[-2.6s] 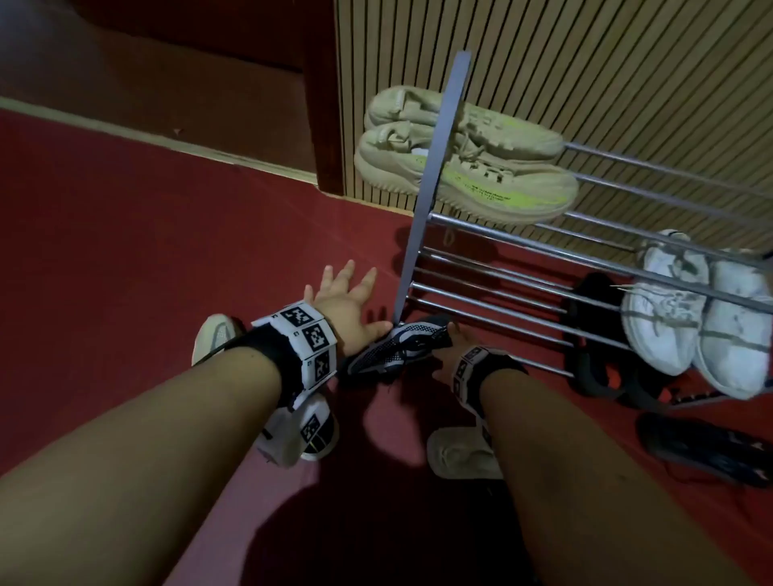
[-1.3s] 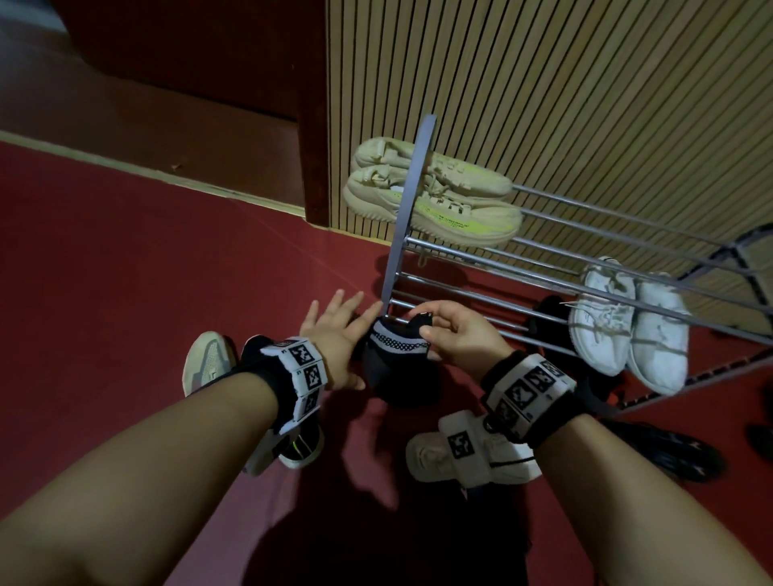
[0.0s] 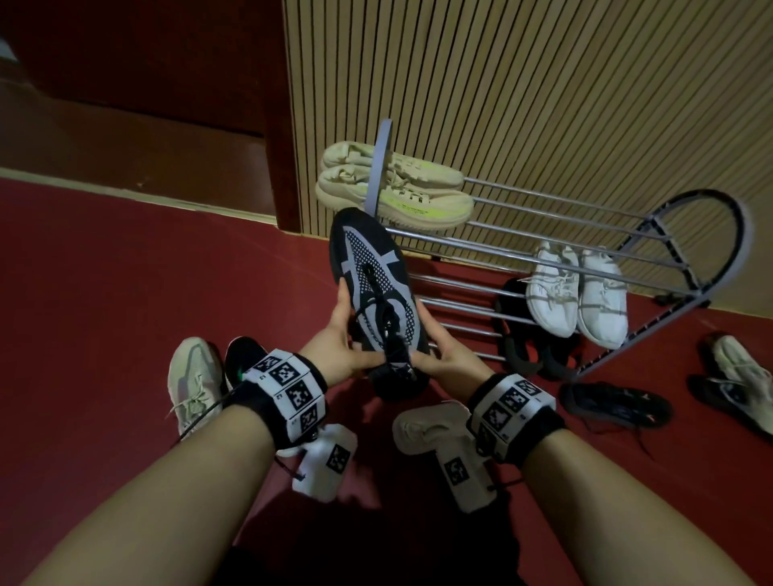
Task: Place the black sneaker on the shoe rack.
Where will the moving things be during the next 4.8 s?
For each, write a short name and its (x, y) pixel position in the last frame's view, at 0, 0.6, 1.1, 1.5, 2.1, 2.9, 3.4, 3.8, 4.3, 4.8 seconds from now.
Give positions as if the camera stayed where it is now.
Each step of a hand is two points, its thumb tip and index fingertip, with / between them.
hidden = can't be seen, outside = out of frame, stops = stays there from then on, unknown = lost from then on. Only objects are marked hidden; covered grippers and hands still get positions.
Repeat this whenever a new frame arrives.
black and grey mesh sneaker: (378, 302) (364, 337) (426, 365) (464, 400) (565, 398) (729, 391) (770, 385) outside outside outside
left hand: (387, 356)/(348, 274) (360, 393)/(342, 309) (418, 421)/(402, 335) (452, 453)/(448, 363) (557, 468)/(543, 372) (723, 444)/(703, 354) outside/(751, 348) outside outside outside
right hand: (400, 353)/(409, 297) (449, 375)/(451, 333) (467, 396)/(468, 349) (483, 451)/(498, 382) (580, 453)/(594, 393) (755, 434)/(760, 383) outside outside outside outside

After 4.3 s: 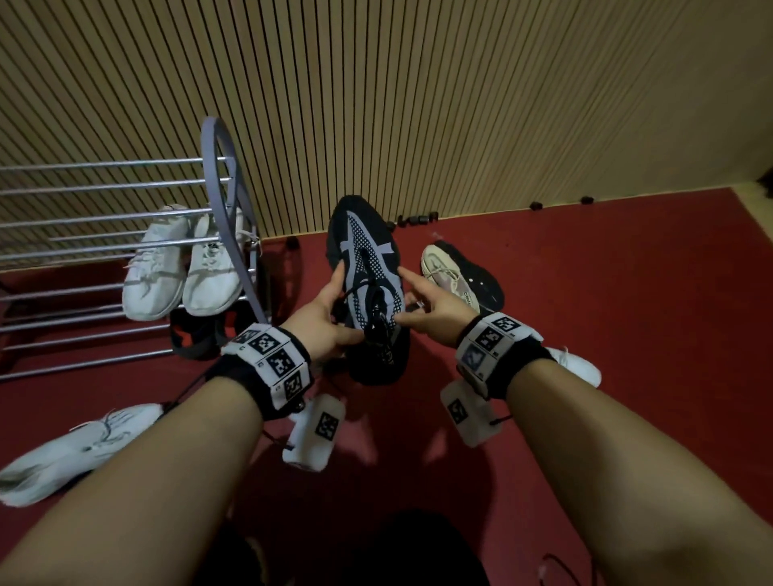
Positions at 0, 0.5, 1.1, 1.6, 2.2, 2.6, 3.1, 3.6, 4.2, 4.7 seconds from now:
black and grey mesh sneaker: (368, 289) (359, 237) (372, 226) (391, 204) (417, 232) (431, 244) (436, 242) (411, 231) (400, 253) (397, 258)
black sneaker with green stripes: (477, 279) (477, 279) (477, 279) (477, 279) (477, 279) (465, 268) (470, 278) (461, 254) (449, 298) (452, 298)
left hand: (363, 334)/(345, 256) (353, 277)/(344, 211) (376, 261)/(353, 207) (393, 238)/(371, 187) (415, 260)/(400, 218) (429, 267)/(415, 232) (434, 267)/(421, 229) (411, 261)/(395, 219) (396, 282)/(386, 236) (393, 286)/(382, 240)
right hand: (394, 316)/(400, 264) (380, 260)/(391, 219) (394, 247)/(392, 212) (414, 220)/(409, 191) (444, 245)/(445, 235) (476, 285)/(491, 273) (482, 287)/(496, 289) (501, 262)/(495, 261) (463, 314)/(461, 288) (454, 311)/(453, 299)

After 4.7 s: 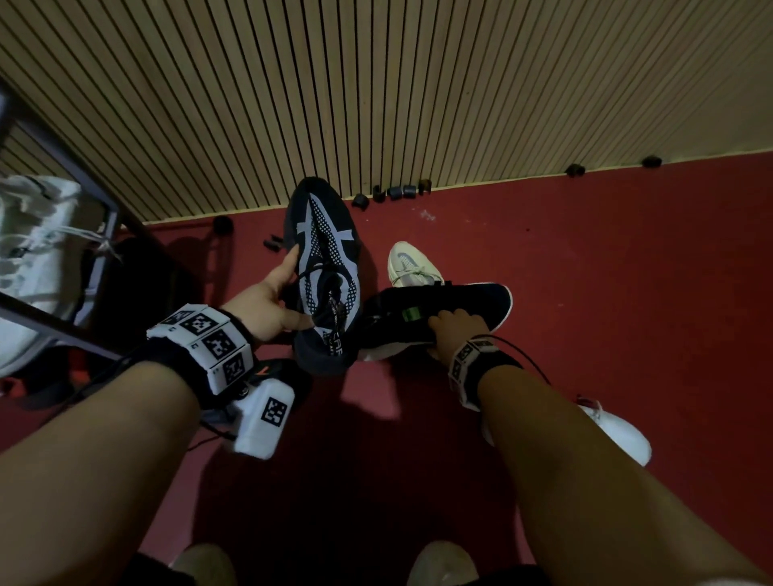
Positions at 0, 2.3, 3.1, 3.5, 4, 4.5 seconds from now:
black and grey mesh sneaker: (324, 274) (337, 283) (464, 360) (451, 381) (459, 383) (452, 365)
black and grey mesh sneaker: hidden (402, 348) (406, 352) (403, 359) (401, 367) (398, 360)
black sneaker with green stripes: (432, 318) (525, 312) stops
left hand: (310, 326)/(301, 242) (324, 329)/(317, 256) (401, 365)/(386, 324) unknown
right hand: (430, 343)/(433, 322) (377, 389)/(374, 385) (469, 373)/(471, 367) (457, 397)/(468, 393) (459, 399)/(488, 397) (461, 374)/(493, 364)

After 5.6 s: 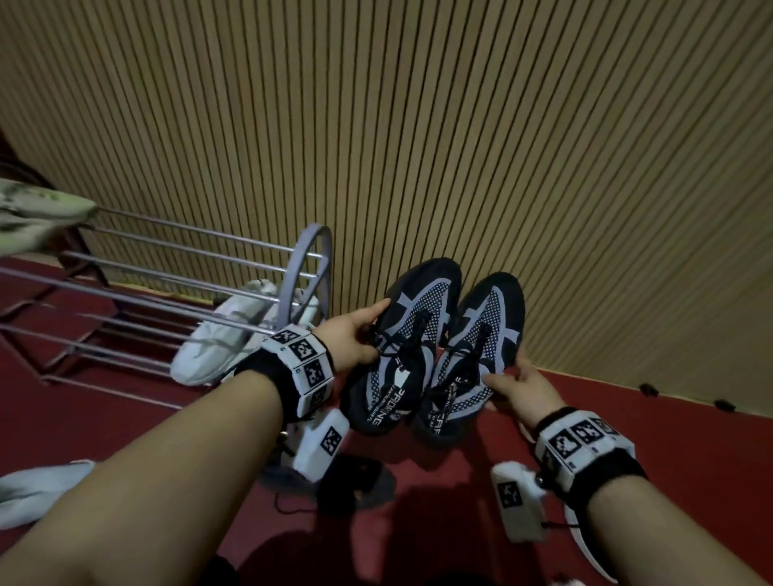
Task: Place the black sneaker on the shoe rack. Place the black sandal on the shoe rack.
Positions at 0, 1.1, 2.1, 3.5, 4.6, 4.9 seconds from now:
black and grey mesh sneaker: (471, 356) (267, 281) (264, 302) (285, 283) (281, 293) (281, 293)
black and grey mesh sneaker: (402, 344) (151, 259) (188, 280) (230, 280) stops
left hand: (376, 355)/(389, 295) (74, 264)/(102, 201) (118, 292)/(148, 263) (125, 306)/(115, 236) outside outside
right hand: (480, 377)/(497, 346) (220, 285)/(276, 258) (171, 285)/(228, 265) (164, 330)/(202, 266) (28, 509)/(110, 433) (8, 547)/(90, 469)

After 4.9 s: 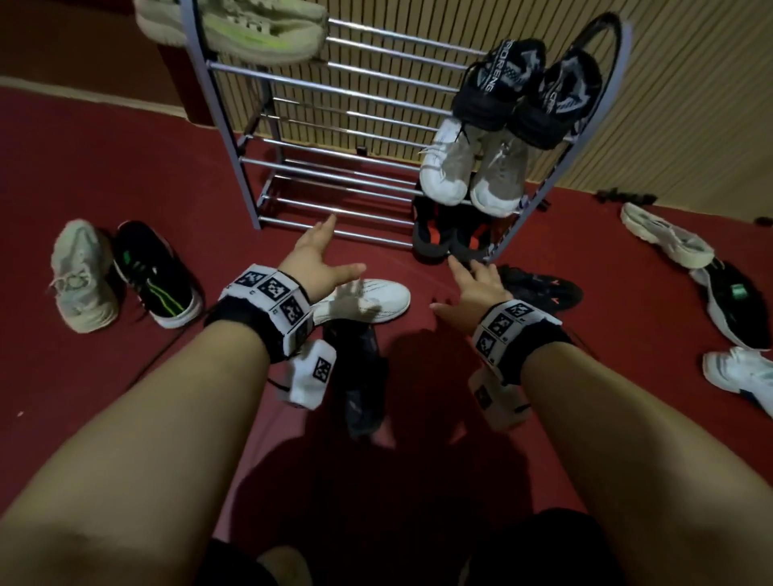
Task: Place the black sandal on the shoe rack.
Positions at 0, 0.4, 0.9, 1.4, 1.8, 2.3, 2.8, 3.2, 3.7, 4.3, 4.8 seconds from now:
black sandal with orange marks: (360, 377) (360, 377) (360, 377) (360, 377) (354, 370) (344, 380) (344, 380) (339, 372) (348, 370) (385, 299) (399, 272)
left hand: (362, 264)/(333, 212) (337, 329)/(300, 282) (360, 347)/(322, 302) (324, 350)/(286, 305) (319, 348)/(286, 311) (337, 345)/(307, 311) (317, 391)/(286, 331) (303, 384)/(269, 334) (345, 377)/(309, 349) (384, 344)/(352, 266) (398, 338)/(391, 254)
right hand: (430, 304)/(451, 255) (398, 358)/(415, 306) (406, 379)/(427, 332) (360, 397)/(381, 358) (373, 396)/(373, 383) (381, 343)/(378, 335) (339, 392)/(380, 350) (344, 387)/(372, 348) (360, 366)/(362, 333) (397, 295)/(414, 253) (418, 291)/(433, 239)

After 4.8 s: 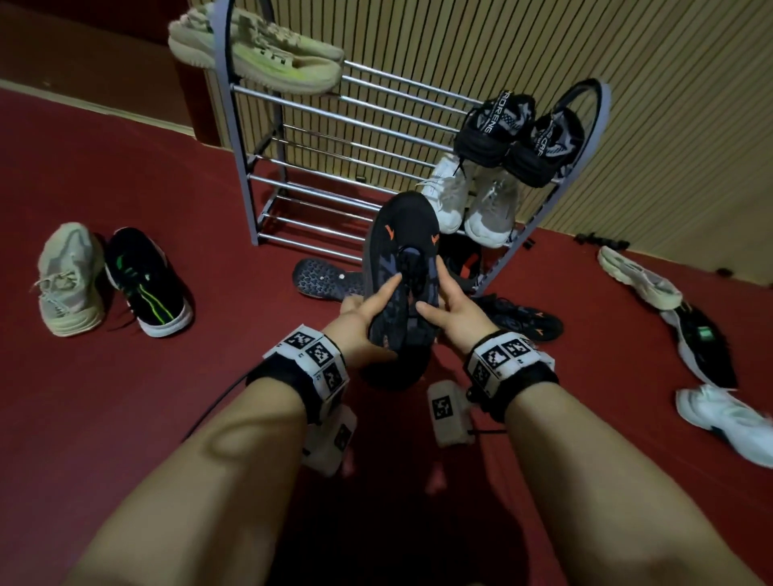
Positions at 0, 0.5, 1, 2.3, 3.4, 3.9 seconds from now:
black sandal with orange marks: (401, 288) (416, 282) (439, 277) (414, 276) (419, 327) (418, 309)
black sandal with orange marks: (519, 319) (519, 319) (519, 319) (491, 318) (442, 379) (446, 353)
left hand: (396, 351)/(394, 271) (420, 346)/(407, 270) (436, 326)/(430, 267) (408, 328)/(406, 266) (405, 367)/(416, 314) (409, 354)/(420, 291)
right hand: (417, 307)/(432, 260) (450, 304)/(474, 270) (490, 337)/(501, 308) (460, 318)/(473, 332) (430, 439)/(441, 382) (432, 396)/(453, 348)

